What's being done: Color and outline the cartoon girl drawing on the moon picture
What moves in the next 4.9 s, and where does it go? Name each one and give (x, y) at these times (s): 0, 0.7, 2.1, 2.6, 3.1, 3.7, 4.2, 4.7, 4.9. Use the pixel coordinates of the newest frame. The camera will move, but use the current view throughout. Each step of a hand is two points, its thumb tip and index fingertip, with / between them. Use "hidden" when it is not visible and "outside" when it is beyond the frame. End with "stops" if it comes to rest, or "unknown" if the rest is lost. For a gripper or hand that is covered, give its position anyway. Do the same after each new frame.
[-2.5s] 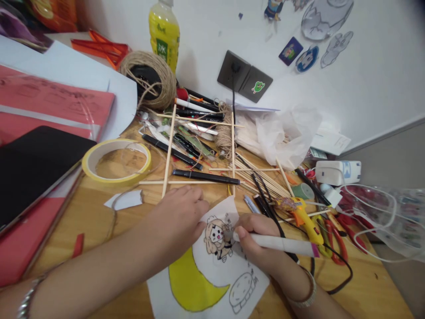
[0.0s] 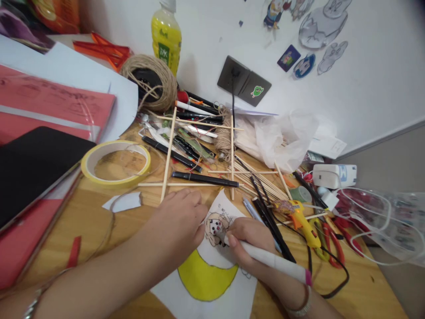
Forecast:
white marker with pink end: (266, 257) (267, 256) (291, 234) (290, 235) (282, 238) (270, 230) (272, 237) (271, 235) (265, 231)
paper drawing of cartoon girl and yellow moon: (207, 260) (207, 260) (199, 247) (201, 249) (202, 253) (204, 257) (198, 248) (202, 275) (202, 278)
left hand: (202, 221)/(199, 225) (202, 223)/(199, 226) (192, 200)/(206, 206) (197, 204)/(198, 207) (203, 217)/(204, 210) (206, 226)/(208, 211) (195, 218)/(203, 201) (206, 223)/(214, 222) (207, 227)/(215, 226)
right hand: (225, 234)/(228, 251) (226, 234)/(228, 252) (275, 213)/(264, 212) (278, 216)/(263, 212) (258, 215)/(259, 204) (256, 219)/(249, 227) (253, 225)/(244, 237) (245, 227)/(240, 234) (240, 220)/(237, 234)

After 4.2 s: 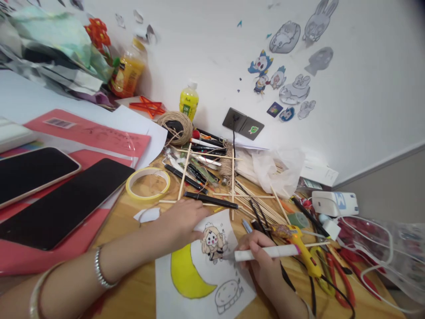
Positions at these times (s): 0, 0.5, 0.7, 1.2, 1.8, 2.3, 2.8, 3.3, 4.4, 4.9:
white marker with pink end: (266, 253) (265, 251) (261, 248) (256, 249) (254, 253) stops
paper drawing of cartoon girl and yellow moon: (203, 263) (204, 287) (205, 290) stops
left hand: (201, 235)/(208, 220) (210, 239)/(217, 239) (211, 243)/(217, 243) (207, 242)/(207, 244) stops
right hand: (249, 241)/(242, 254) (243, 242)/(239, 250) (239, 236)/(237, 251) (233, 236)/(234, 256) (230, 240)/(233, 259) (231, 241)/(232, 258) stops

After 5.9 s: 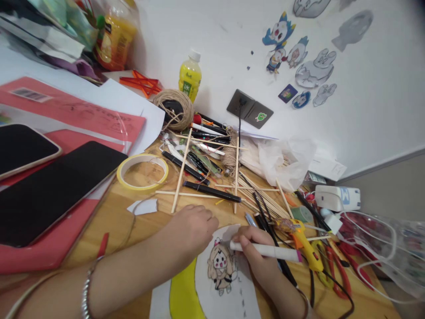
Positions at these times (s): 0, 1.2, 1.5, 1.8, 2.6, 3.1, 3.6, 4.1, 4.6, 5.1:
white marker with pink end: (262, 250) (260, 249) (260, 249) (260, 249) (260, 250) (268, 263) (255, 282) (259, 277) stops
left hand: (207, 233)/(207, 237) (207, 232)/(208, 238) (207, 234)/(207, 238) (209, 233)/(208, 237) (209, 232)/(208, 238) (205, 226)/(207, 231) stops
right hand: (238, 234)/(236, 252) (237, 233)/(236, 251) (237, 234)/(236, 251) (238, 235)/(236, 252) (238, 233)/(237, 251) (242, 247)/(241, 239) (233, 252)/(227, 258) (230, 247)/(230, 262) stops

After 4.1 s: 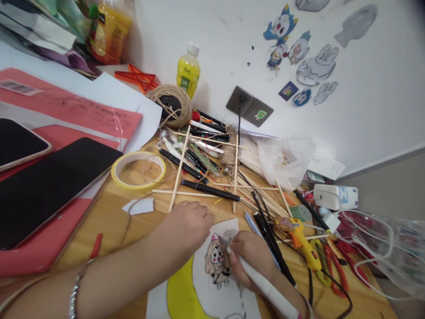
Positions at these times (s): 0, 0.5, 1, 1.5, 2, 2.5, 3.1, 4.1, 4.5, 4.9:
white marker with pink end: (258, 277) (258, 277) (257, 278) (258, 280) (258, 279) (258, 277) (262, 269) (264, 274) (274, 269) (268, 257)
paper drawing of cartoon girl and yellow moon: (203, 281) (203, 281) (203, 281) (203, 281) (203, 281) (203, 281) (203, 281) (203, 281) (203, 281) (213, 275)
right hand: (229, 248)/(229, 262) (228, 248)/(227, 260) (229, 248)/(228, 259) (229, 250)/(230, 264) (233, 249)/(232, 264) (233, 249)/(230, 261) (234, 247)/(231, 256) (228, 250)/(229, 258) (247, 243)/(243, 240) (251, 241)/(255, 220)

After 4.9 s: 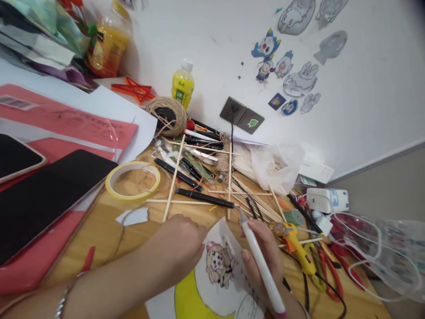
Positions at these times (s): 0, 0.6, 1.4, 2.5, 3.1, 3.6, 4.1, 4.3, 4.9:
white marker with pink end: (261, 263) (243, 280) stops
left hand: (199, 239)/(196, 249) (196, 239)/(192, 249) (196, 239)/(196, 243) (195, 240)/(196, 243) (195, 240)/(194, 244) (195, 240)/(194, 245) (196, 240)/(196, 244) (194, 241)/(195, 246) (191, 243)/(193, 246)
right hand: (245, 248)/(248, 227) (229, 271)/(217, 258) (225, 267)/(215, 259) (223, 265)/(217, 263) (226, 266)/(218, 261) (228, 265)/(219, 259) (227, 265)/(218, 257) stops

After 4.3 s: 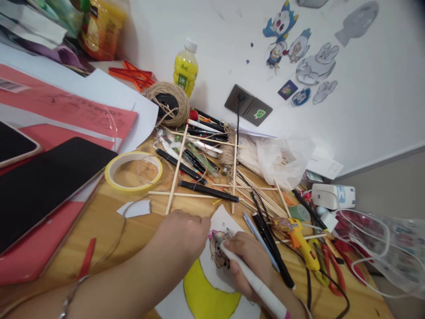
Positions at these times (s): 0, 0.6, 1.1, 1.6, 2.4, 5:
white marker with pink end: (249, 275) (248, 274) (248, 274) (249, 275) (252, 277) (268, 240)

